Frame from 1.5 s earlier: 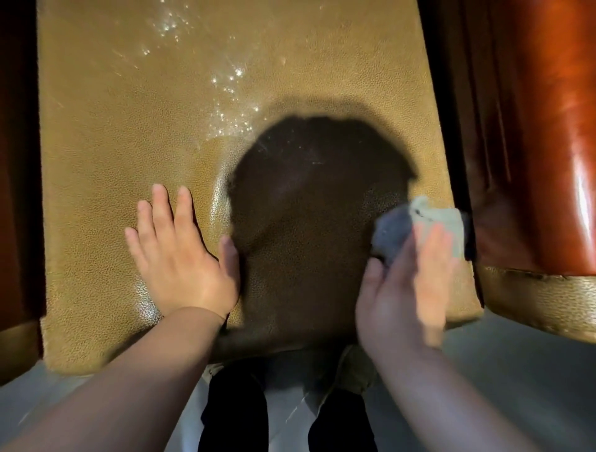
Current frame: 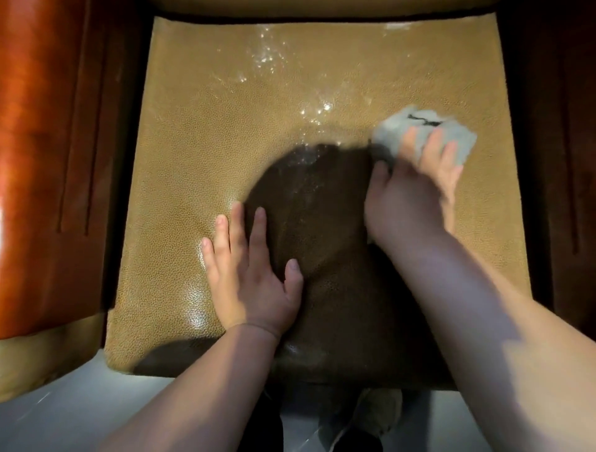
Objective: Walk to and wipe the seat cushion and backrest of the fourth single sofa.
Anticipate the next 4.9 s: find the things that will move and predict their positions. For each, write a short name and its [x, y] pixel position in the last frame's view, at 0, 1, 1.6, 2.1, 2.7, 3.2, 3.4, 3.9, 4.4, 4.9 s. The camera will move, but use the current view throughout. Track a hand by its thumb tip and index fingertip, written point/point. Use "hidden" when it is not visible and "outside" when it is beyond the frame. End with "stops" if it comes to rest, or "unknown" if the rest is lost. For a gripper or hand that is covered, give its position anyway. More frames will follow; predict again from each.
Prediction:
gray cleaning cloth: [424, 140] [398, 138] [374, 141] [360, 122] [460, 56] [422, 37] [418, 30] [344, 38] [466, 30] [471, 28]
left hand: [288, 261]/[253, 211] [291, 266]/[253, 213] [334, 156]/[305, 120] [327, 164]/[301, 123] [329, 140]/[290, 92] [273, 92]/[242, 62] [275, 94]/[244, 64] [279, 101]/[239, 64] [278, 96]/[241, 62] [279, 103]/[242, 67]
right hand: [380, 165]/[411, 131] [362, 169]/[386, 136] [367, 175]/[377, 137] [366, 150]/[359, 115] [431, 87]/[455, 60] [411, 58]/[418, 39] [384, 43]/[402, 40] [329, 59]/[337, 41] [449, 42]/[482, 33] [461, 40]/[488, 36]

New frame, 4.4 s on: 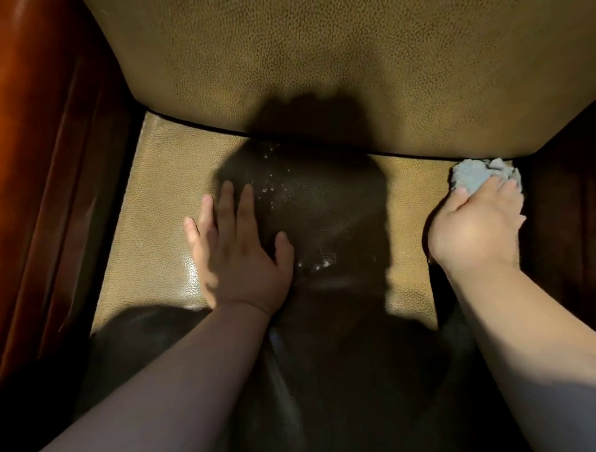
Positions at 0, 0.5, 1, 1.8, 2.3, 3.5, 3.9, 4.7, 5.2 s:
gray cleaning cloth: [484, 178] [490, 176] [485, 180] [261, 167] [234, 159] [167, 139] [174, 155] [167, 218] [119, 268]
left hand: [277, 230]/[240, 185] [277, 233]/[240, 188] [278, 234]/[238, 186] [184, 241]/[144, 196] [186, 239]/[151, 197] [194, 247]/[150, 203] [192, 245]/[146, 200] [160, 243]/[145, 208] [149, 341]/[125, 292]
right hand: [466, 190]/[500, 180] [479, 191]/[506, 182] [457, 199]/[483, 185] [266, 190]/[276, 161] [241, 182]/[250, 153] [162, 164]/[191, 136] [179, 180]/[189, 144] [181, 269]/[180, 233] [135, 307]/[134, 266]

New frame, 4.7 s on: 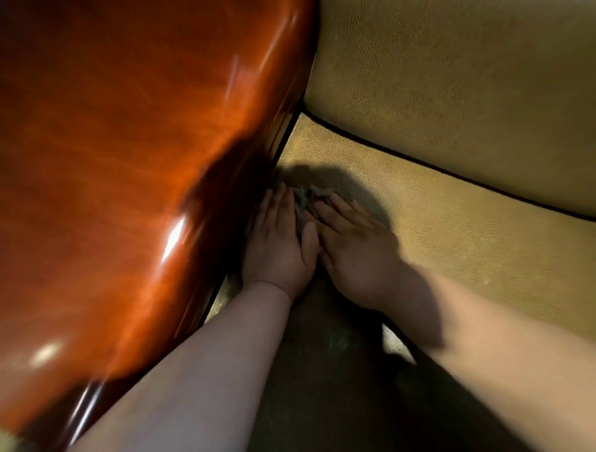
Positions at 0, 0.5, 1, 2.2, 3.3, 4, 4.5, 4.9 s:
gray cleaning cloth: [310, 201] [262, 231] [274, 253] [499, 247] [273, 244] [358, 439] hidden hidden
left hand: [307, 220]/[287, 189] [275, 298]/[253, 253] [279, 300]/[250, 245] [288, 310]/[268, 260] [232, 421]/[206, 367] outside/[275, 417] unknown
right hand: [315, 245]/[310, 217] [271, 266]/[266, 234] [281, 280]/[277, 251] [473, 276]/[500, 247] [256, 290]/[264, 247] outside/[363, 419] unknown

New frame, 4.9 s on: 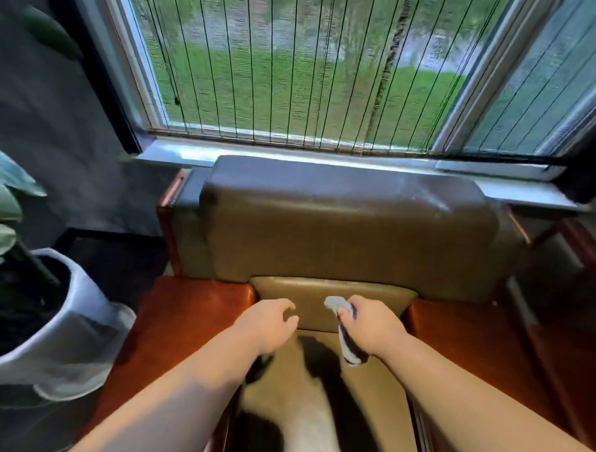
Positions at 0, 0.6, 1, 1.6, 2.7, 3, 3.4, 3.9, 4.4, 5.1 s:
gray cleaning cloth: [343, 319] [337, 246] [364, 202] [355, 189] [281, 188] [271, 177] [236, 179] [216, 184] [205, 185] [214, 176]
left hand: [296, 314]/[293, 303] [299, 233]/[293, 222] [327, 191]/[317, 182] [321, 196]/[313, 187] [252, 186]/[241, 172] [226, 198]/[219, 180] [227, 203]/[216, 182] [199, 193]/[200, 188] stops
right hand: [341, 306]/[346, 315] [332, 237]/[335, 240] [366, 195]/[366, 197] [360, 194]/[359, 183] [278, 187]/[285, 171] [271, 172]/[274, 161] [235, 177]/[233, 164] [211, 182]/[214, 167] [198, 180]/[197, 171] [211, 185]/[210, 167]

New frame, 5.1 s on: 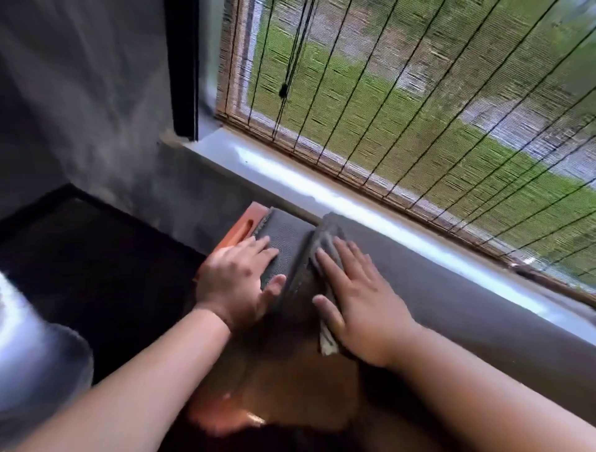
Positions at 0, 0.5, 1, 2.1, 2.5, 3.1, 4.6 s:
gray cleaning cloth: [325, 269] [366, 302] [383, 284] [549, 332] [525, 327] outside outside
left hand: [280, 274]/[273, 254] [284, 263]/[278, 248] [375, 292]/[365, 256] [472, 324]/[451, 282] [470, 325]/[446, 285] [465, 316]/[451, 279] outside/[568, 333]
right hand: [316, 290]/[320, 244] [355, 327]/[363, 274] [384, 293]/[383, 254] [546, 336]/[548, 309] [526, 340]/[513, 306] outside outside

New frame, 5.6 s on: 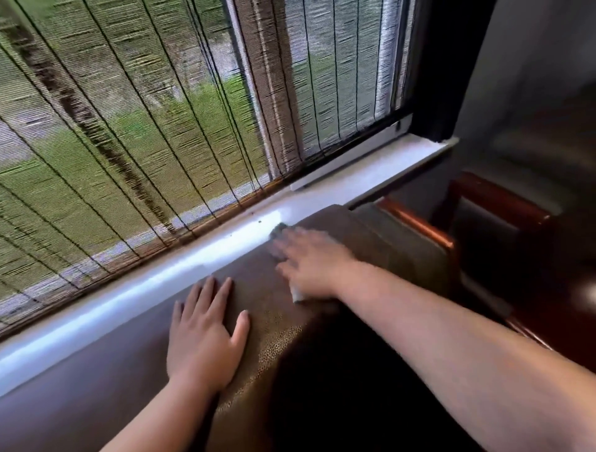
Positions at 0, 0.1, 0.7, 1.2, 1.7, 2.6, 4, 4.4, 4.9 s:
gray cleaning cloth: [285, 249] [325, 215] [388, 248] [406, 299] [378, 309] [281, 340] outside outside outside
left hand: [246, 311]/[228, 278] [245, 312]/[228, 278] [245, 313]/[229, 282] [245, 312]/[227, 282] [225, 393]/[201, 350] outside outside outside outside
right hand: [278, 267]/[274, 241] [313, 229]/[319, 213] [377, 260]/[384, 244] [369, 312]/[404, 293] [335, 341]/[359, 307] [264, 376]/[275, 337] outside outside outside

